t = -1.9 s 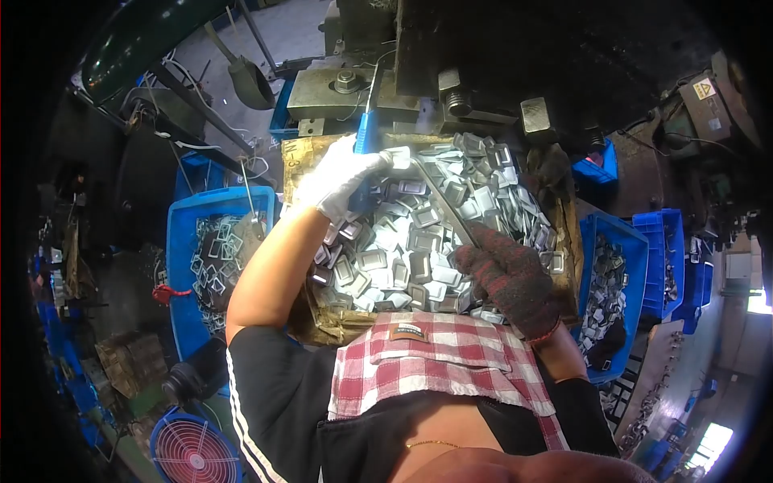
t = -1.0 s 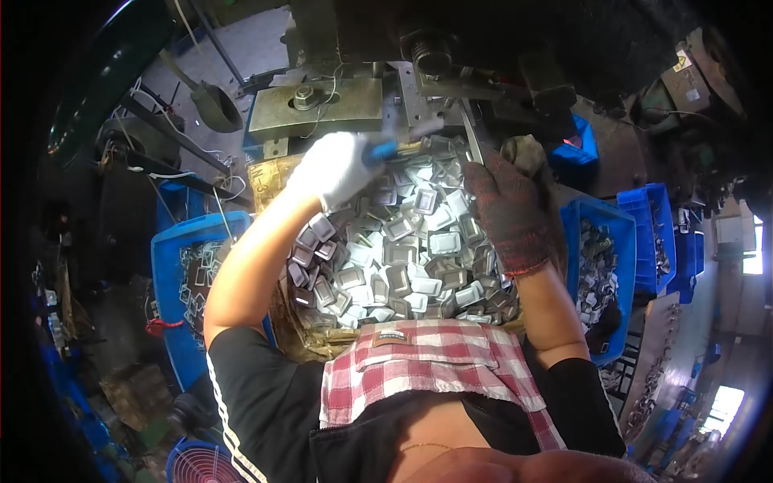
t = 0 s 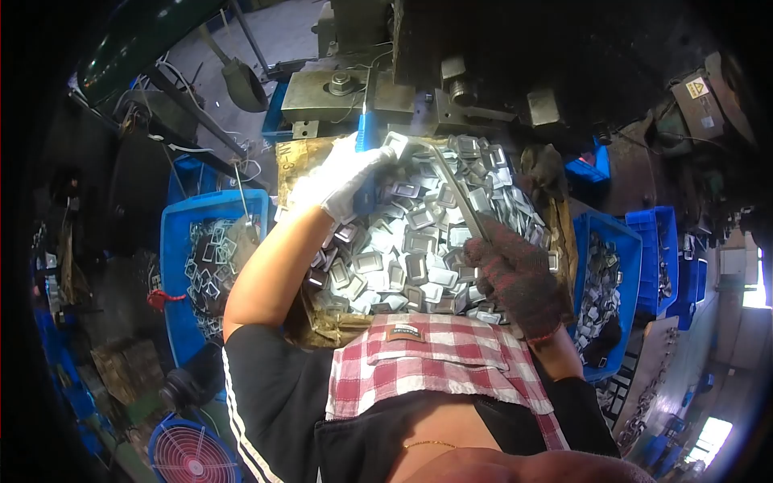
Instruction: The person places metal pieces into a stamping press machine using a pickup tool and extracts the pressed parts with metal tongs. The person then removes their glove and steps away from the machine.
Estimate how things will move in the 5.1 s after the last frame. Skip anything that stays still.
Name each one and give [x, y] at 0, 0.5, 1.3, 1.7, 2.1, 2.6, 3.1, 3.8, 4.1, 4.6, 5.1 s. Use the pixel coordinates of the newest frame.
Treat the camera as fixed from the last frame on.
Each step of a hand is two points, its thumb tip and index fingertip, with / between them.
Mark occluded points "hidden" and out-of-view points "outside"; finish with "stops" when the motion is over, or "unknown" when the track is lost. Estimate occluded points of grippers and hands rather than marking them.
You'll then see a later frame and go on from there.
blue-handled pickup tool: [366, 124] [377, 119] [422, 157] [376, 127] [368, 125] [366, 136] [390, 162] [422, 197] [373, 137] [373, 139] [390, 125]
metal tongs: [461, 199] [456, 202] [496, 141] [533, 158] [460, 200] [452, 215] [528, 170] [527, 142] [517, 187] [462, 214] [469, 212]
small rectangular metal piece: hidden hidden hidden [397, 147] [398, 144] [399, 166] [500, 117] hidden hidden hidden hidden
small rectangular metal piece: hidden hidden hidden hidden hidden hidden hidden hidden [400, 164] [402, 167] [419, 163]
left hand: [401, 151]/[400, 152] [398, 154]/[395, 147] [413, 175]/[402, 159] [400, 153]/[394, 151] [401, 148]/[401, 147] [394, 157]/[398, 158] [410, 111]/[397, 109] [421, 215]/[409, 199] [400, 169]/[394, 163] [401, 167]/[399, 162] [401, 162]/[399, 153]
right hand: [474, 250]/[470, 229] [475, 254]/[473, 228] [493, 175]/[496, 158] [524, 192]/[527, 175] [477, 257]/[475, 232] [468, 269]/[463, 244] [532, 218]/[532, 200] [521, 174]/[521, 161] [524, 240]/[519, 219] [480, 276]/[478, 251] [488, 267]/[487, 239]

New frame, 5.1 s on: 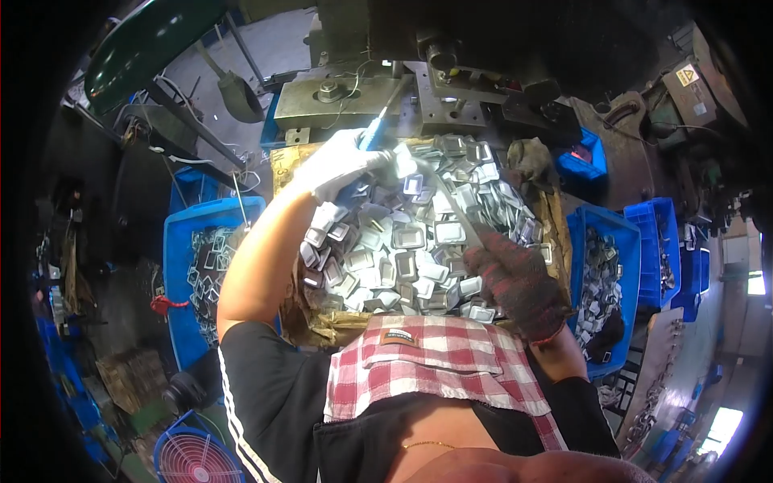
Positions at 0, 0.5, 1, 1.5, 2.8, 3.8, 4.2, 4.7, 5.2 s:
blue-handled pickup tool: [376, 127] [403, 90] [383, 144] [355, 133] [385, 109] [355, 142] [366, 143] [395, 152] [419, 160]
metal tongs: [454, 205] [491, 138] [506, 140] [443, 200] [489, 138] [457, 221] [452, 218] [508, 151] [485, 138]
left hand: [387, 162]/[386, 154] [399, 101]/[381, 109] [399, 160]/[389, 160] [385, 153]/[390, 150] [387, 125]/[368, 126] [387, 167]/[388, 161] [393, 173]/[394, 176] [404, 110]/[387, 106] [405, 171]/[398, 160]
right hand: [476, 258]/[474, 232] [492, 172]/[488, 166] [503, 180]/[510, 158] [465, 252]/[458, 229] [492, 176]/[488, 165] [475, 275]/[474, 245] [473, 275]/[469, 245] [514, 191]/[512, 171] [493, 169]/[497, 151]

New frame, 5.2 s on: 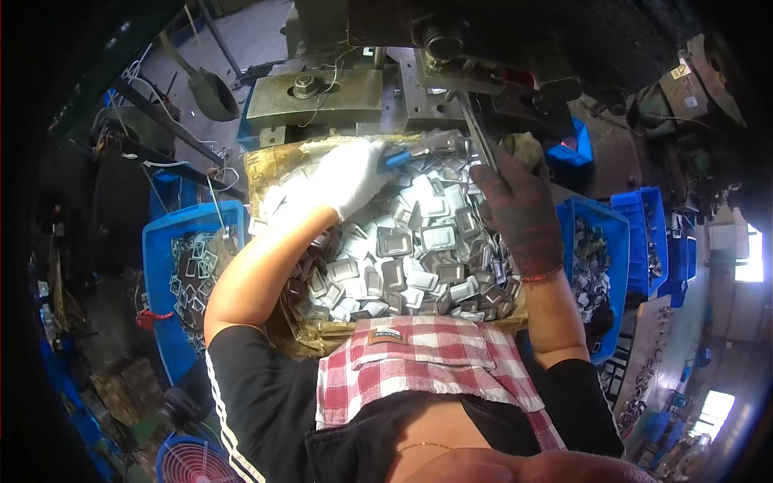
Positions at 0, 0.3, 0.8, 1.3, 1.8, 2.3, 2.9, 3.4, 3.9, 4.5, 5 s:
blue-handled pickup tool: [402, 157] [387, 159] [273, 150] [293, 161] [315, 147] [340, 133] [333, 197] [317, 225] stops
metal tongs: [476, 135] [539, 147] [522, 237] [517, 234] [519, 219] [526, 211] [518, 202] [517, 261] hidden hidden hidden
left hand: [388, 171]/[381, 158] [381, 174]/[368, 164] [301, 171]/[301, 176] [309, 189]/[282, 175] [384, 109]/[357, 108] [325, 163]/[310, 150] [328, 231]/[314, 196] [382, 310]/[386, 306] [371, 293]/[364, 277] [408, 306]/[405, 292] [385, 292]/[393, 279]
right hand: [484, 170]/[488, 150] [530, 187]/[530, 172] [521, 271]/[530, 249] [514, 264]/[523, 242] [517, 259]/[526, 237] [516, 251]/[533, 228] [518, 236]/[535, 216] [551, 273]/[564, 243] [594, 354]/[602, 338] [580, 289]/[587, 267] [569, 367]/[557, 339]

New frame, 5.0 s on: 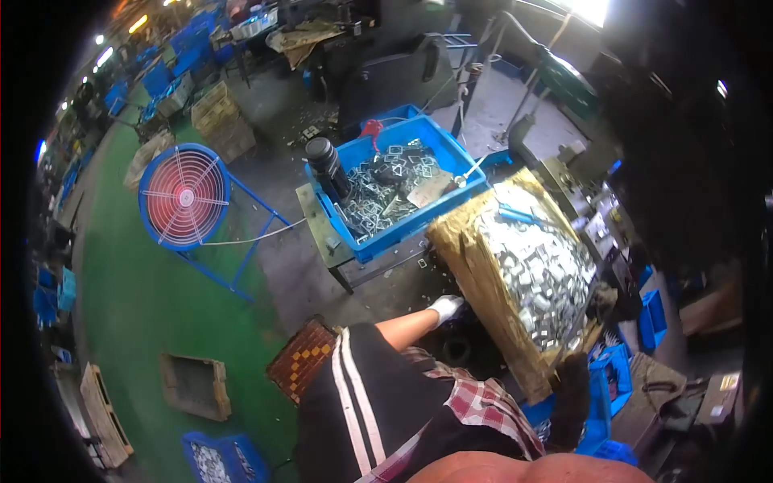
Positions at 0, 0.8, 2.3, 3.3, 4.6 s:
left hand: [470, 298]/[475, 302] [391, 396]/[391, 398] outside outside/[229, 482] [138, 314]/[143, 322]
right hand: [576, 376]/[578, 357] [402, 438]/[381, 432] [273, 376]/[279, 366] [364, 464]/[367, 458] [171, 356]/[182, 354]

